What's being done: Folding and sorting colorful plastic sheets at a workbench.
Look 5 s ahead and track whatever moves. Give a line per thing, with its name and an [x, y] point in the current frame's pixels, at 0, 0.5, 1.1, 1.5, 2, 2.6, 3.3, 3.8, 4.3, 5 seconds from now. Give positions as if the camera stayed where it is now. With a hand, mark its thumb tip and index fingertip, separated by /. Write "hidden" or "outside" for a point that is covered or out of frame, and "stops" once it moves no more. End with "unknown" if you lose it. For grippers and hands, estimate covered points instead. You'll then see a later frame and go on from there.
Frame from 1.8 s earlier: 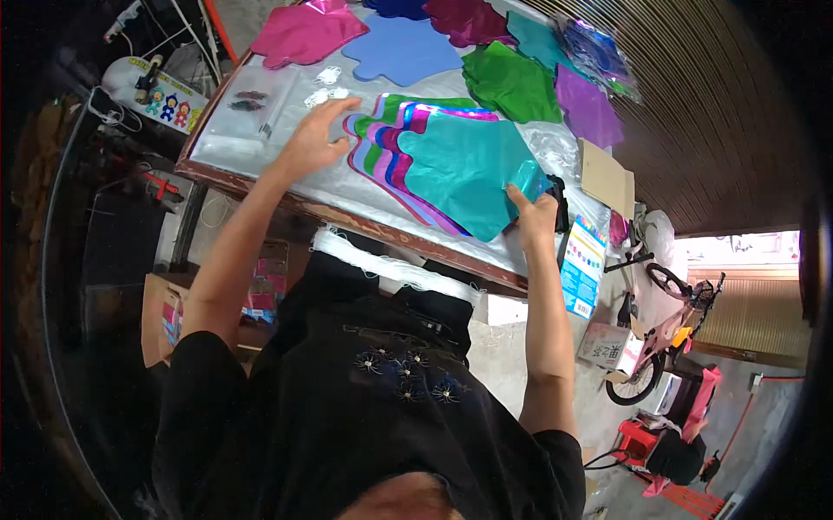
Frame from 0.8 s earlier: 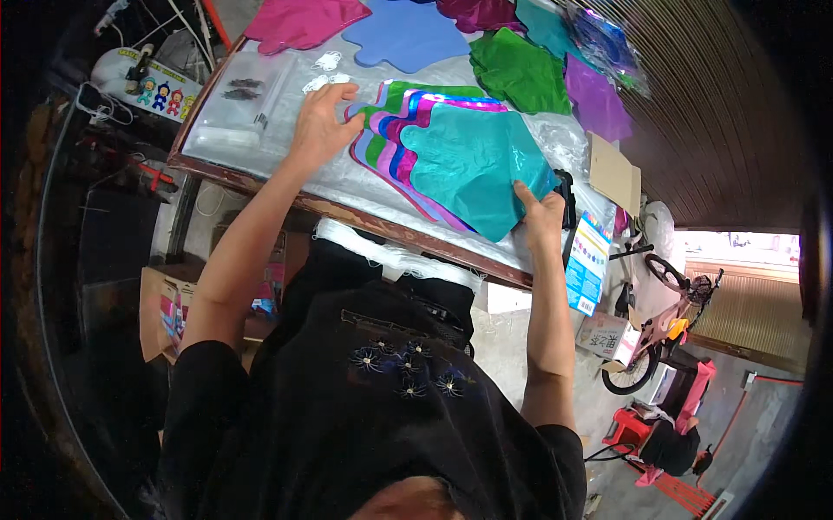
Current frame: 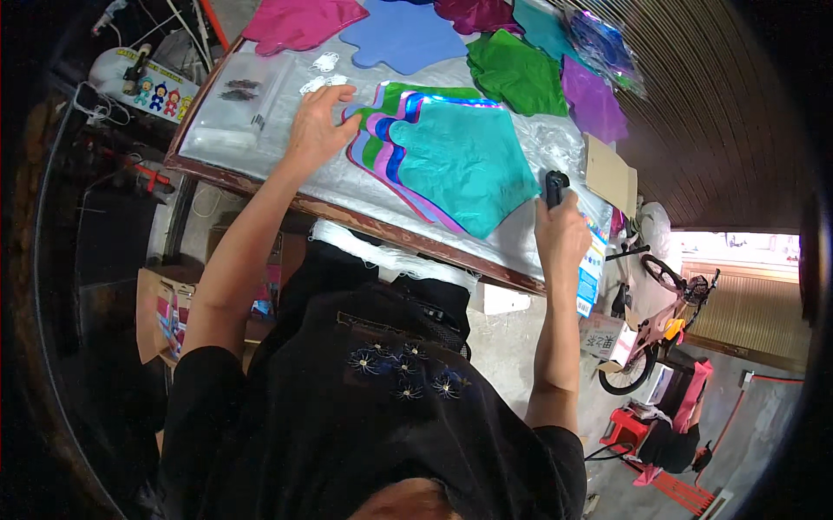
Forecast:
stack of colorful star-shaped foil sheets: [449, 161] [450, 160] [423, 143] [423, 142] [422, 143] [422, 141] [420, 142] [442, 143] stops
left hand: [353, 117]/[353, 89] [343, 130]/[364, 92] [344, 129]/[366, 91] [346, 127]/[370, 92] [347, 124]/[372, 91] [346, 119]/[366, 87] [356, 113]/[336, 100] [383, 122]/[364, 118] [363, 132]/[380, 100] [365, 133]/[379, 101]
right hand: [535, 210]/[554, 191] [525, 205]/[539, 163] [497, 187]/[515, 151] [494, 178]/[507, 141] [490, 181]/[498, 143] [495, 178]/[498, 150] [489, 181]/[495, 156] [506, 173]/[512, 146] [510, 181]/[514, 150] [516, 142]/[508, 137]

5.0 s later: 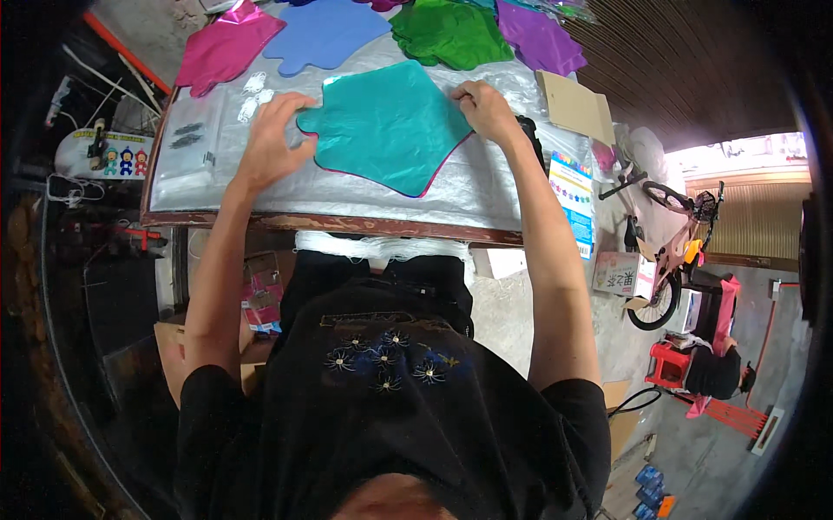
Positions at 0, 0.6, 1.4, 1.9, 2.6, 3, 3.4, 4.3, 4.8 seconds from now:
left hand: [309, 135]/[311, 102] [339, 170]/[332, 142] [308, 139]/[311, 108] [313, 134]/[324, 100] [314, 133]/[326, 100] [313, 134]/[325, 100] [315, 135]/[327, 101] [335, 171]/[353, 151] [338, 156]/[343, 142]
right hand: [467, 98]/[458, 96] [463, 95]/[456, 90] [484, 142]/[481, 111] [472, 140]/[474, 116] [471, 144]/[465, 117] [467, 110]/[461, 89] [462, 107]/[456, 89] [455, 159]/[433, 143] [452, 164]/[436, 143]

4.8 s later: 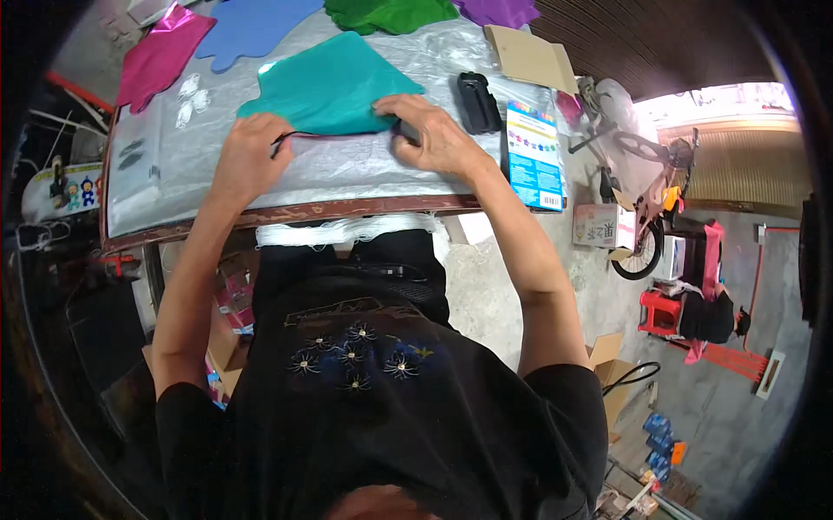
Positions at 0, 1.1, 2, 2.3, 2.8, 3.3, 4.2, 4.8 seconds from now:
left hand: [283, 144]/[287, 128] [277, 135]/[266, 133] [275, 125]/[263, 131] [323, 128]/[327, 111] [332, 118]/[334, 103] [334, 123]/[336, 107] [328, 124]/[329, 108] [321, 120]/[310, 99]
right hand: [404, 133]/[383, 113] [394, 121]/[401, 117] [392, 116]/[406, 122] [390, 114]/[403, 120] [344, 170]/[344, 119] [368, 77]/[386, 57] [375, 62]/[377, 58] [371, 116]/[359, 110]

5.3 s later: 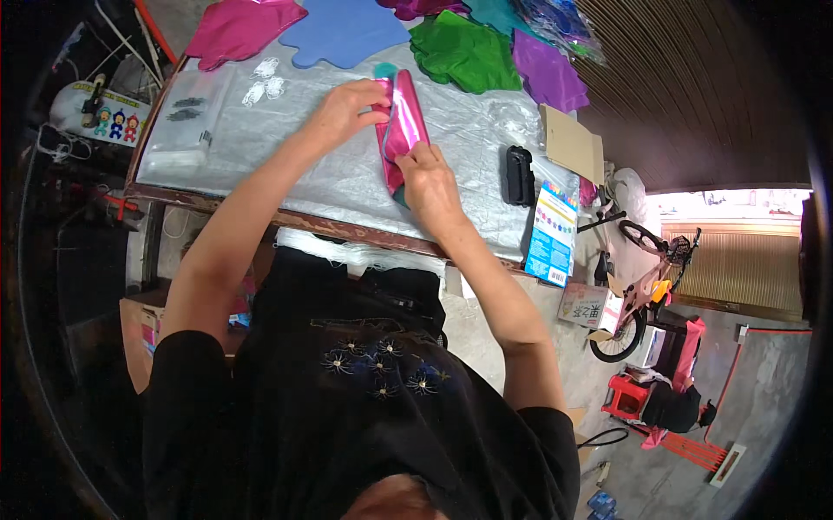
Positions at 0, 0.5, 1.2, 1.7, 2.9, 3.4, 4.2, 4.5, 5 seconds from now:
stack of colorful star-shaped foil sheets: [402, 131] [412, 135] [411, 147] [411, 150] [411, 148] [414, 147] [407, 148] [408, 149] [403, 141]
left hand: [384, 120]/[384, 103] [411, 125]/[415, 109] [401, 160]/[414, 151] [400, 165]/[412, 158] [407, 171]/[413, 158] [406, 173]/[414, 159] [370, 151]/[381, 148] [376, 150]/[381, 149] [370, 172]/[378, 157]
right hand: [406, 173]/[398, 161] [404, 180]/[399, 169] [435, 141]/[448, 149] [431, 93]/[449, 110] [429, 90]/[455, 106] [419, 89]/[435, 98] [448, 159]/[427, 147] [449, 158]/[428, 150] [430, 171]/[424, 157]

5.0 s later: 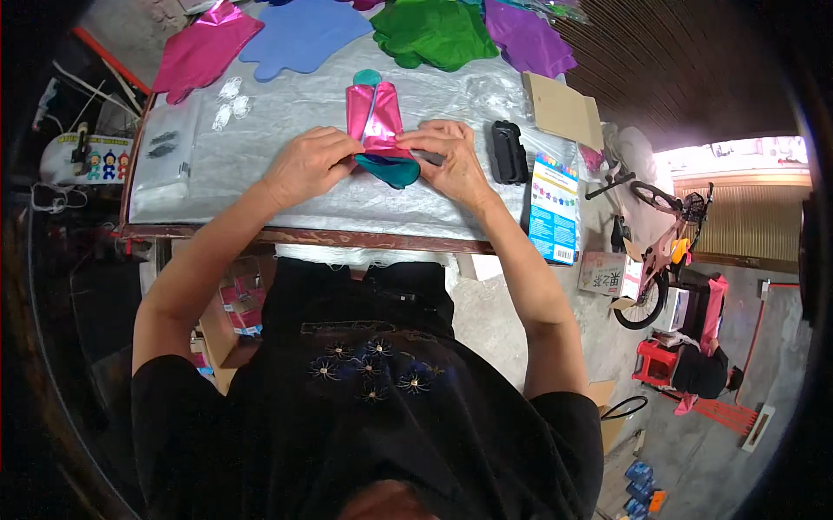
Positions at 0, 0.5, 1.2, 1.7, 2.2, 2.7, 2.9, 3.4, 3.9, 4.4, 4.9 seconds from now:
stack of colorful star-shaped foil sheets: [379, 134] [377, 112] [379, 113] [373, 110] [366, 117] [360, 121] [363, 128] [367, 154] [356, 165] [333, 166] [348, 179]
left hand: [349, 172]/[355, 156] [358, 145]/[346, 145] [362, 108]/[338, 107] [361, 103]/[335, 100] [373, 107]/[378, 105] [360, 105]/[378, 103] [369, 117]/[381, 110] [374, 146]/[384, 132] [372, 158]/[376, 137] [342, 144]/[346, 132] [359, 168]/[362, 154]
right hand: [413, 161]/[404, 147] [398, 147]/[406, 145] [396, 142]/[405, 145] [393, 139]/[402, 139] [383, 155]/[391, 157] [377, 169]/[382, 170] [387, 154]/[392, 155] [395, 162]/[391, 166] [385, 178]/[386, 179] [369, 199]/[371, 198] [386, 173]/[383, 173]

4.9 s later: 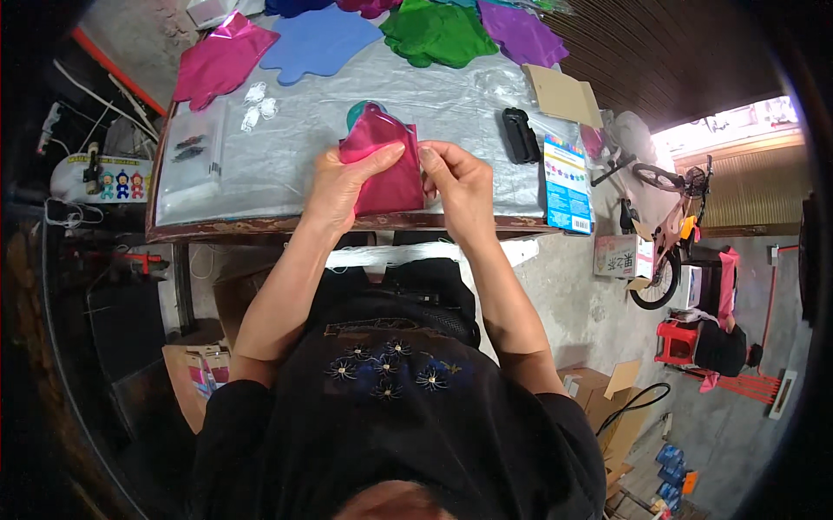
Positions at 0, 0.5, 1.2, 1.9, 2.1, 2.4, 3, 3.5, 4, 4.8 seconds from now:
stack of colorful star-shaped foil sheets: [383, 162] [382, 170] [383, 175] [393, 163] [389, 167] [390, 167] [402, 172] [407, 142] [398, 149] [393, 148]
left hand: [394, 151]/[393, 140] [397, 161]/[394, 154] [401, 170]/[399, 164] [358, 153]/[357, 150] [352, 156]/[354, 154] [348, 155]/[352, 152] [361, 165]/[360, 158] [372, 144]/[378, 122] [367, 172]/[368, 165] [372, 177]/[366, 174]
right hand: [418, 154]/[414, 156] [413, 159]/[408, 158] [416, 164]/[414, 161] [426, 155]/[435, 155] [422, 162]/[428, 163] [422, 163]/[422, 159] [440, 156]/[441, 147] [445, 144]/[444, 141] [431, 164]/[427, 155] [421, 174]/[426, 168]

